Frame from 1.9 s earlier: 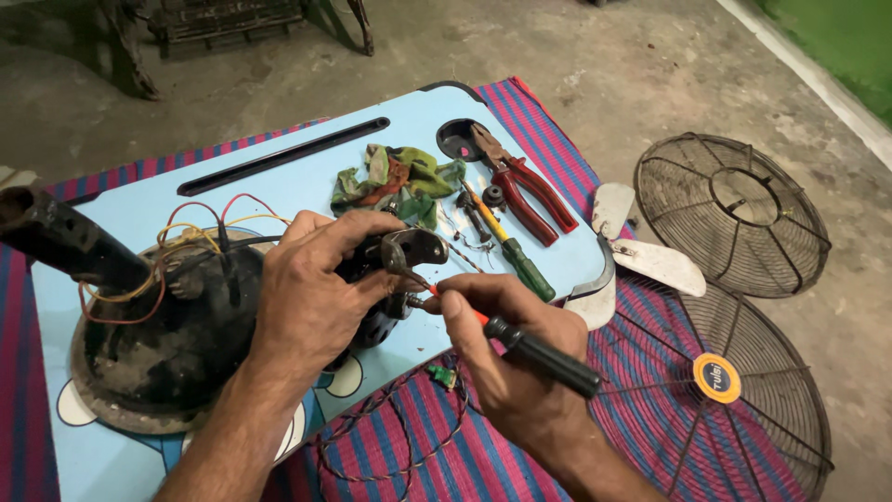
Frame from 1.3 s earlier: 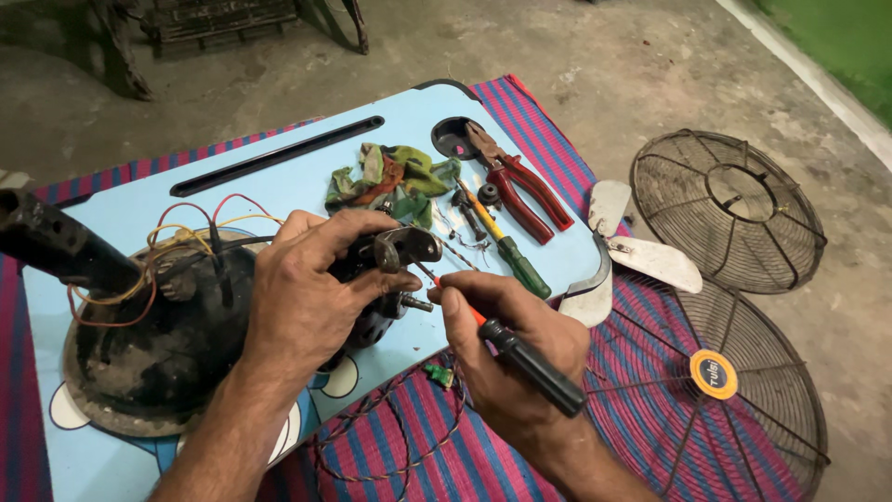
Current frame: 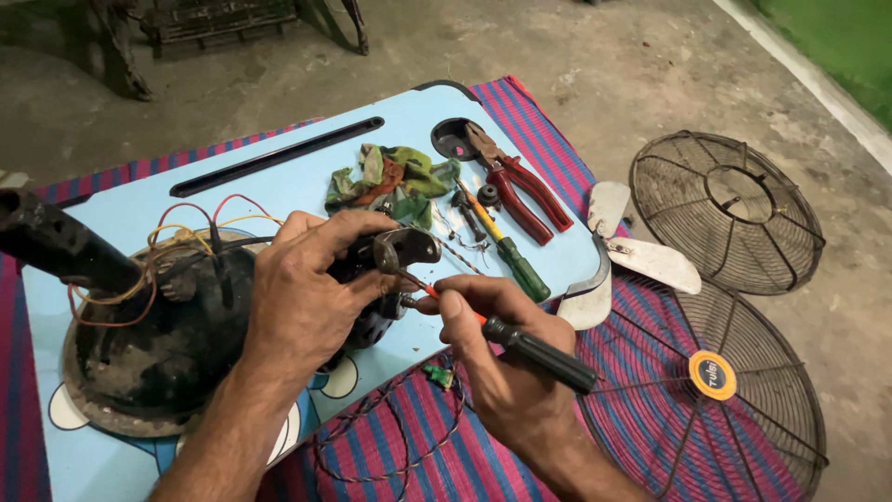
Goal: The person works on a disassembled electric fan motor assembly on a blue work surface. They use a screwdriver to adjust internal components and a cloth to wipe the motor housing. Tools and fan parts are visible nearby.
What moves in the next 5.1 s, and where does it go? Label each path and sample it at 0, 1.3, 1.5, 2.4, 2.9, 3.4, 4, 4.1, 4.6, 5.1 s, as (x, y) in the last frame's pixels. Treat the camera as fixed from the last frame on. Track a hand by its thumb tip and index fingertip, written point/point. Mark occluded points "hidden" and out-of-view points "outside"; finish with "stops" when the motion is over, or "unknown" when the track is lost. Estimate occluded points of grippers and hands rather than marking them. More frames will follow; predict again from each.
black-handled screwdriver with red shaft: (502, 332) (503, 327) (506, 321) (501, 319) (504, 315) (486, 323) (474, 330) (475, 329) (445, 334) (538, 352)
right hand: (445, 298)/(437, 282) (455, 292)/(452, 281) (458, 291)/(453, 279) (451, 291)/(439, 280) (465, 286)/(439, 282) (441, 305)/(436, 284) (427, 301)/(429, 285) (428, 299)/(430, 287) (401, 300)/(418, 280) (492, 311)/(488, 291)

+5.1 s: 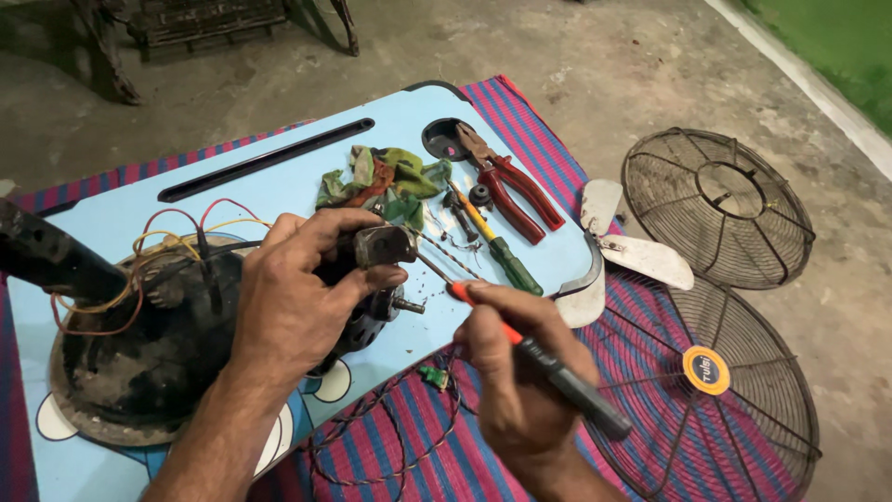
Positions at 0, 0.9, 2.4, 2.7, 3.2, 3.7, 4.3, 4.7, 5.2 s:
black-handled screwdriver with red shaft: (530, 350) (604, 263) (586, 314) (556, 326) (586, 373) (472, 350) (486, 346) (490, 341) (481, 348)
right hand: (483, 310)/(479, 290) (520, 273)/(535, 270) (494, 291)/(519, 286) (496, 283)/(508, 273) (551, 309)/(492, 327) (428, 327)/(433, 290) (443, 309)/(435, 289) (448, 300)/(436, 284) (440, 309)/(427, 293)

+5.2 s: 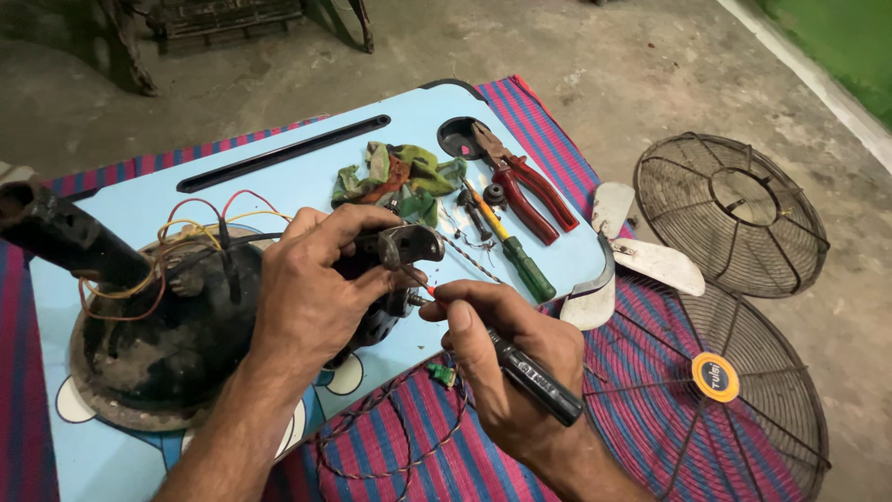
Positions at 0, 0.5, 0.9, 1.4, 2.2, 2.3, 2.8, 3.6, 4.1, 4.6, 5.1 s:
black-handled screwdriver with red shaft: (498, 347) (494, 348) (473, 352) (456, 354) (455, 345) (451, 347) (459, 342) (528, 365) (621, 270) (624, 271) (609, 249)
right hand: (458, 307)/(444, 291) (451, 307)/(456, 282) (430, 315)/(444, 285) (420, 317)/(434, 283) (417, 321)/(427, 278) (407, 328)/(420, 278) (414, 325)/(422, 274) (479, 318)/(491, 294) (578, 262)/(557, 267) (588, 266)/(563, 259) (516, 268)/(531, 251)

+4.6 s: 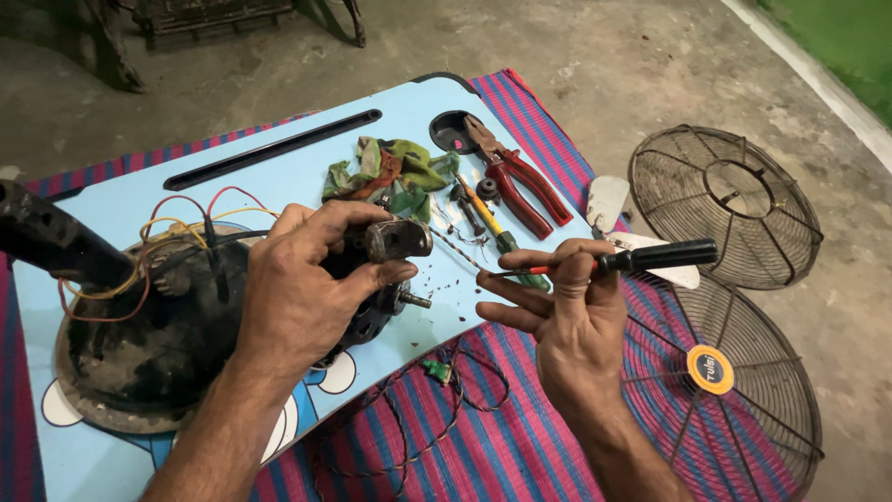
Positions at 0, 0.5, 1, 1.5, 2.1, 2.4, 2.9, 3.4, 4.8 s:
black-handled screwdriver with red shaft: (616, 261) (602, 239) (547, 213) (495, 154) (403, 186) (404, 180) (389, 198) (405, 177) (395, 190)
metal pivot bracket: (397, 240) (396, 240) (396, 239) (392, 230) (383, 230) stops
twisted motor lead wire: (475, 265) (467, 258) (449, 244) (443, 241) (492, 288) (516, 310) (555, 346) stops
left hand: (413, 275)/(382, 216) (413, 276)/(381, 215) (414, 276)/(382, 214) (407, 261)/(376, 208) (401, 261)/(373, 211) (401, 261)/(374, 213) (403, 266)/(375, 221) stops
right hand: (581, 256)/(555, 250) (508, 259)/(523, 242) (482, 247)/(479, 223) (471, 234)/(458, 216) (456, 238)/(442, 225) (449, 242)/(447, 221) (452, 233)/(447, 220) (467, 228)/(450, 210) (428, 270)/(423, 211)

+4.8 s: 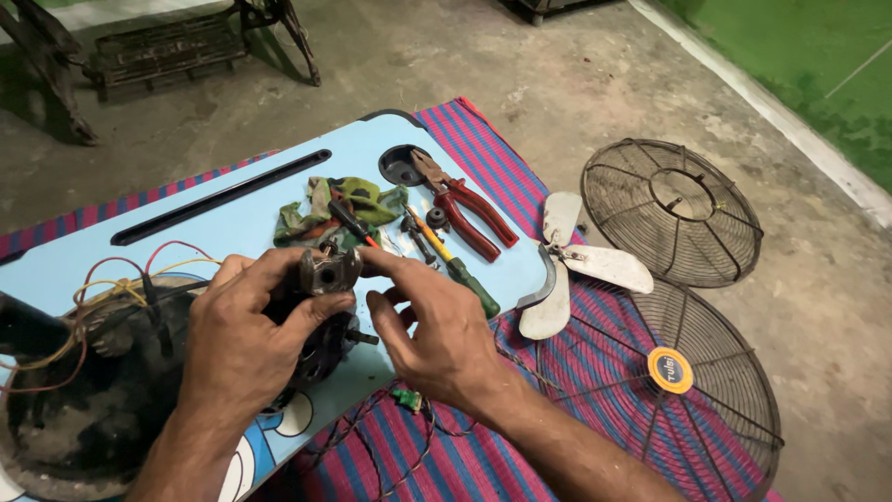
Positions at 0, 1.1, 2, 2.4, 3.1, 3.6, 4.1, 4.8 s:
metal pivot bracket: (329, 271) (327, 280) (318, 280) (325, 279) (324, 253) (338, 255) (364, 253) (383, 212)
black fan motor: (316, 340) (318, 347) (315, 346) (326, 331) (303, 317) (310, 317) stops
left hand: (347, 302)/(318, 257) (339, 305)/(316, 255) (347, 300)/(317, 252) (352, 298)/(330, 250) (361, 316)/(321, 251) (356, 315)/(316, 274) stops
right hand: (373, 301)/(364, 246) (348, 296)/(338, 240) (343, 289)/(328, 240) (353, 306)/(348, 252) (343, 273)/(348, 228) (407, 237)/(379, 227) (434, 228)/(392, 227) (411, 216)/(423, 188)

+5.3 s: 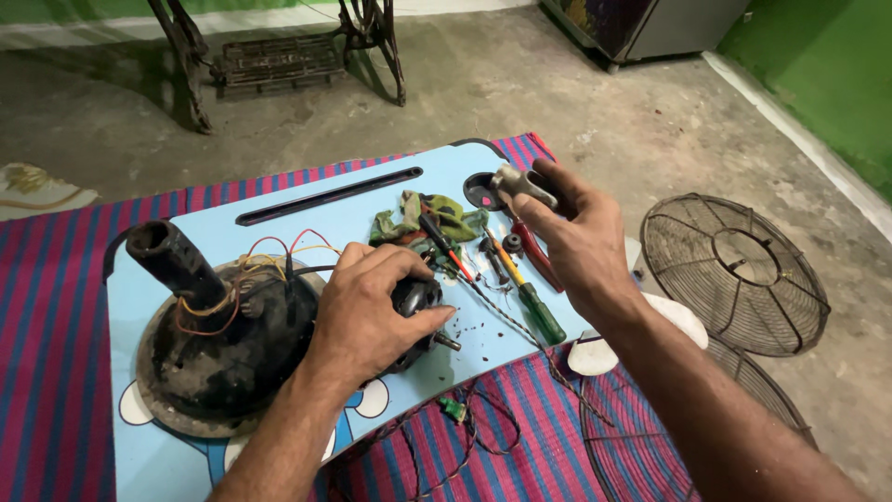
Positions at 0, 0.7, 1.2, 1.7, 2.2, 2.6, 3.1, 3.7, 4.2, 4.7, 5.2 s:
metal pivot bracket: (521, 188) (500, 245) (483, 259) (479, 254) (480, 267) (480, 267) (480, 267) (480, 267) hidden hidden hidden
green and orange rag: (426, 222) (426, 222) (426, 222) (426, 222) (421, 219) (421, 217) (452, 212) (494, 180) (491, 238) (520, 241) (455, 297)
left hand: (448, 316)/(424, 277) (447, 319)/(423, 278) (450, 319)/(423, 279) (444, 289)/(425, 280) (414, 267)/(422, 262) (407, 270)/(416, 257) (413, 274)/(418, 253) (406, 276)/(416, 263) (410, 275)/(411, 271) stops
right hand: (520, 200)/(536, 164) (485, 255)/(506, 234) (474, 273)/(493, 248) (473, 249)/(488, 236) (447, 229)/(452, 203) (452, 211)/(455, 198) (477, 187)/(496, 177) (523, 146)/(518, 139) (558, 178)/(547, 171) (569, 191)/(549, 192) (440, 292)/(438, 262)

